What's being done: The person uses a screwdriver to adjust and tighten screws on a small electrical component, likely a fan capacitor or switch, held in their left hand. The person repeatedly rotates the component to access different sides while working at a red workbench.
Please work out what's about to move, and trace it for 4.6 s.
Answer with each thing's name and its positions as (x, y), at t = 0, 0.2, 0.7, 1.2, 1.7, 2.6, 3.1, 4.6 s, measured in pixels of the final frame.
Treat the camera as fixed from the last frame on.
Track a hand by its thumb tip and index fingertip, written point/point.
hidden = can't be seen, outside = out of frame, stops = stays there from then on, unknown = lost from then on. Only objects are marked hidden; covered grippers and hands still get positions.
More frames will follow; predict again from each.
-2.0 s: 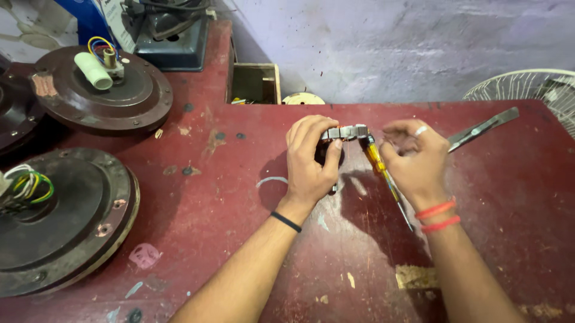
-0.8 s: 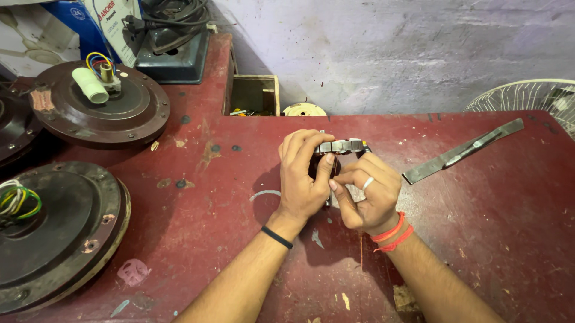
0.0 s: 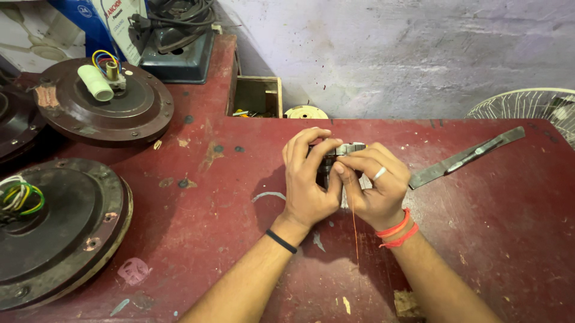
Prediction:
left hand: (342, 164)/(338, 143) (339, 174)/(336, 155) (335, 170)/(334, 163) (339, 175)/(332, 173) (338, 173)/(335, 171) (336, 167)/(334, 163) (336, 161)/(328, 155) (339, 163)/(334, 144)
right hand: (338, 161)/(344, 159) (337, 155)/(342, 154) (344, 178)/(341, 168) (325, 241)/(337, 243) (324, 321)/(284, 272) (392, 180)/(406, 185) (348, 159)/(346, 150) (352, 167)/(356, 166)

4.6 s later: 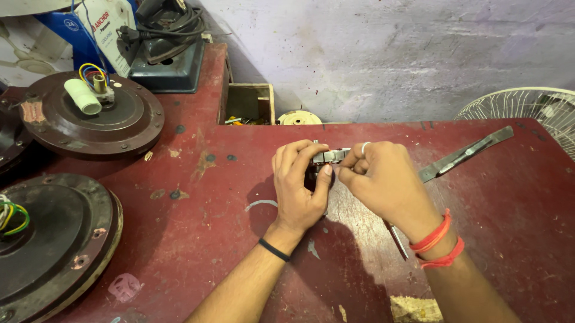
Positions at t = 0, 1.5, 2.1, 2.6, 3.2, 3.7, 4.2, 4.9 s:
small metal fan stator with copper winding: (327, 162) (326, 161) (333, 162) (333, 161) (333, 149) (327, 150) (336, 150) (334, 148)
left hand: (330, 168)/(324, 150) (320, 165)/(316, 142) (327, 165)/(326, 143) (331, 165)/(326, 147) (334, 154)/(329, 133) (327, 155)/(324, 137) (331, 158)/(332, 132) (324, 172)/(344, 167)
right hand: (343, 171)/(347, 170) (328, 164)/(329, 143) (332, 166)/(337, 144) (335, 163)/(340, 147) (341, 153)/(343, 136) (332, 153)/(336, 134) (339, 171)/(345, 164) (334, 207)/(335, 198)

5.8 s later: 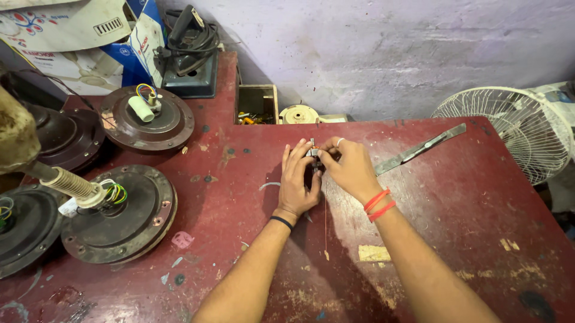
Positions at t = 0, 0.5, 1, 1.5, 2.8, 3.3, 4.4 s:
left hand: (317, 172)/(314, 160) (311, 162)/(310, 147) (313, 165)/(312, 147) (311, 159)/(311, 145) (315, 161)/(313, 145) (315, 160)/(312, 145) (320, 157)/(316, 139)
right hand: (322, 153)/(324, 150) (319, 145)/(323, 146) (319, 142)/(320, 144) (317, 166)/(319, 166) (323, 171)/(324, 169) (330, 159)/(333, 146) (353, 191)/(356, 190)

